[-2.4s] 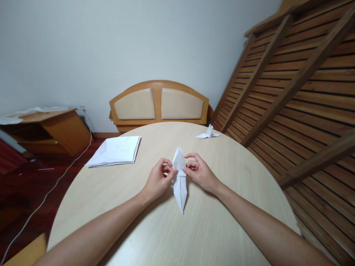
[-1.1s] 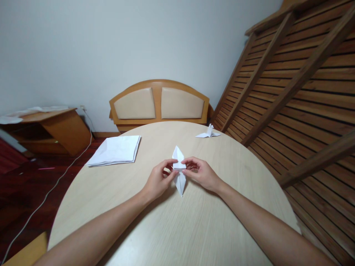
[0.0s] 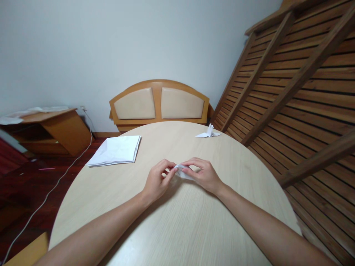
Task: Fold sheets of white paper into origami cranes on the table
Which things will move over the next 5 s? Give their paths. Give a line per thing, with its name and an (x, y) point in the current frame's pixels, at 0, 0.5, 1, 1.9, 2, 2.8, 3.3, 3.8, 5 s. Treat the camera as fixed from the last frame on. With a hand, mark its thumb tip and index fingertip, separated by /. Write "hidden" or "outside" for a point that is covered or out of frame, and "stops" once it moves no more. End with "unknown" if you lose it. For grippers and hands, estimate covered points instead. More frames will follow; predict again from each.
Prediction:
white origami crane: (181, 171) (182, 165) (181, 162) (180, 164) (180, 164) (179, 166) stops
left hand: (176, 168)/(178, 170) (174, 165)/(174, 165) (180, 169)/(176, 170) (180, 169)/(177, 171) (180, 170)/(178, 171) (175, 170)/(179, 170) (178, 170)/(177, 169) (177, 170)/(175, 162) (177, 169)/(180, 168)
right hand: (182, 169)/(180, 167) (182, 172)/(185, 152) (184, 167)/(187, 148) (182, 171)/(184, 158) (182, 170)/(186, 159) (185, 170)/(181, 170) (185, 169)/(181, 170) (184, 169)/(183, 163) (184, 169)/(181, 166)

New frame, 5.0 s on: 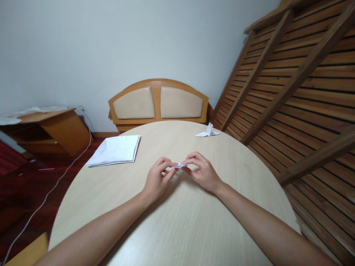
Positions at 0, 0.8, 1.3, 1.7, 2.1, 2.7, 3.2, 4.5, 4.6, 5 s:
white origami crane: (179, 167) (180, 173) (180, 178) (180, 178) (181, 179) (181, 179) (181, 180) (183, 182) stops
left hand: (176, 168)/(179, 167) (176, 167)/(177, 168) (177, 170)/(178, 172) (177, 170)/(178, 172) (178, 171)/(179, 173) stops
right hand: (183, 168)/(180, 165) (181, 170)/(182, 174) (183, 168)/(179, 162) (184, 167)/(181, 167) (183, 167)/(182, 168) (187, 167)/(182, 166) (185, 169)/(181, 169) stops

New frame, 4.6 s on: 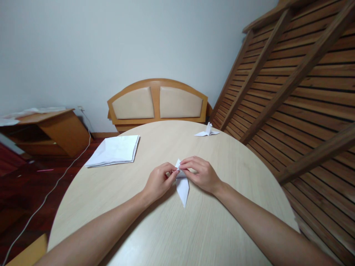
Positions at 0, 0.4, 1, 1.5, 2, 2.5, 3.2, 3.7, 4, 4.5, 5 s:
white origami crane: (182, 181) (183, 182) (183, 183) (182, 180) (181, 179) (187, 168) (210, 139) (205, 134) (206, 133) (210, 134) (210, 134)
left hand: (178, 171)/(179, 175) (178, 171)/(179, 175) (178, 172)/(180, 173) (177, 171)/(180, 172) (176, 169)/(178, 171) (174, 171)/(174, 163) (173, 172)/(172, 165) (172, 171)/(172, 165) (172, 170)/(171, 164) (168, 168)/(167, 160) (141, 155)/(135, 151)
right hand: (182, 169)/(179, 170) (182, 170)/(178, 169) (180, 173)/(177, 172) (180, 170)/(180, 161) (182, 167)/(181, 161) (189, 158)/(192, 152) (215, 133)/(219, 128) (210, 130)/(213, 125) (209, 130)/(214, 125) (190, 145)/(193, 139) (188, 160)/(189, 153)

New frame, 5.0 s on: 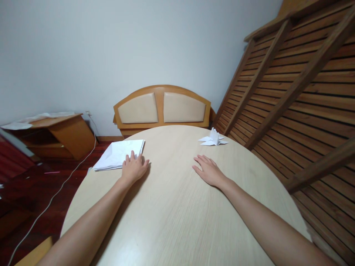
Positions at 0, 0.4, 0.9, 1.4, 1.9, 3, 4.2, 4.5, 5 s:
white paper sheet: (121, 154) (121, 153) (168, 164) (177, 175) (191, 191) (187, 180) (184, 168) stops
left hand: (148, 160)/(141, 156) (147, 159)/(141, 154) (188, 188)/(190, 178) (178, 185)/(178, 169) (184, 199)/(197, 185) (171, 177)/(172, 164) (166, 187)/(176, 179) (164, 175)/(168, 176) (166, 166)/(165, 158)
right hand: (194, 166)/(194, 159) (194, 167)/(195, 159) (196, 159)/(196, 156) (194, 165)/(194, 157) (185, 178)/(181, 168) (195, 174)/(190, 167) (199, 188)/(193, 173) (202, 179)/(197, 173) (200, 168)/(197, 161)

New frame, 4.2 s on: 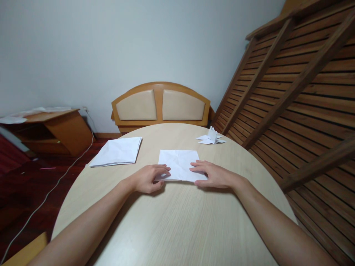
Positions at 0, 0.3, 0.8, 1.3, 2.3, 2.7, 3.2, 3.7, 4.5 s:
white paper sheet: (180, 166) (181, 165) (179, 164) (183, 169) (179, 171) (179, 169) (179, 166) (179, 164) (179, 152)
left hand: (161, 183)/(171, 176) (160, 172)/(164, 173) (162, 163)/(161, 155) (173, 179)/(179, 170) (176, 188)/(176, 168) (175, 184)/(177, 174) (170, 184)/(176, 175) (170, 170)/(171, 173) (170, 164)/(163, 144)
right hand: (194, 185)/(189, 170) (198, 176)/(193, 170) (196, 165)/(193, 159) (193, 164)/(193, 151) (184, 178)/(179, 167) (183, 182)/(178, 170) (188, 170)/(183, 172) (189, 166)/(188, 168) (190, 159)/(192, 147)

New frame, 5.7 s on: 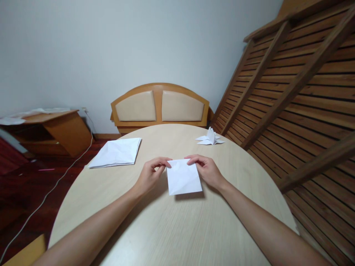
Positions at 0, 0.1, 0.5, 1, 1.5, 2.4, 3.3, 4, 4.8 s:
white paper sheet: (184, 177) (184, 176) (179, 177) (177, 175) (176, 170) (174, 173) (179, 165) (182, 164) (182, 164)
left hand: (166, 165)/(170, 168) (166, 165)/(170, 168) (169, 168)/(173, 168) (169, 163)/(171, 163) (166, 159)/(165, 159) (165, 159)/(166, 158) (177, 184)/(179, 163) (170, 179)/(176, 178) (168, 172)/(170, 166)
right hand: (191, 163)/(187, 165) (193, 163)/(186, 165) (184, 165)/(181, 162) (184, 162)/(182, 160) (187, 161)/(183, 155) (189, 171)/(181, 161) (192, 161)/(186, 160) (189, 175)/(184, 173) (187, 171)/(183, 170)

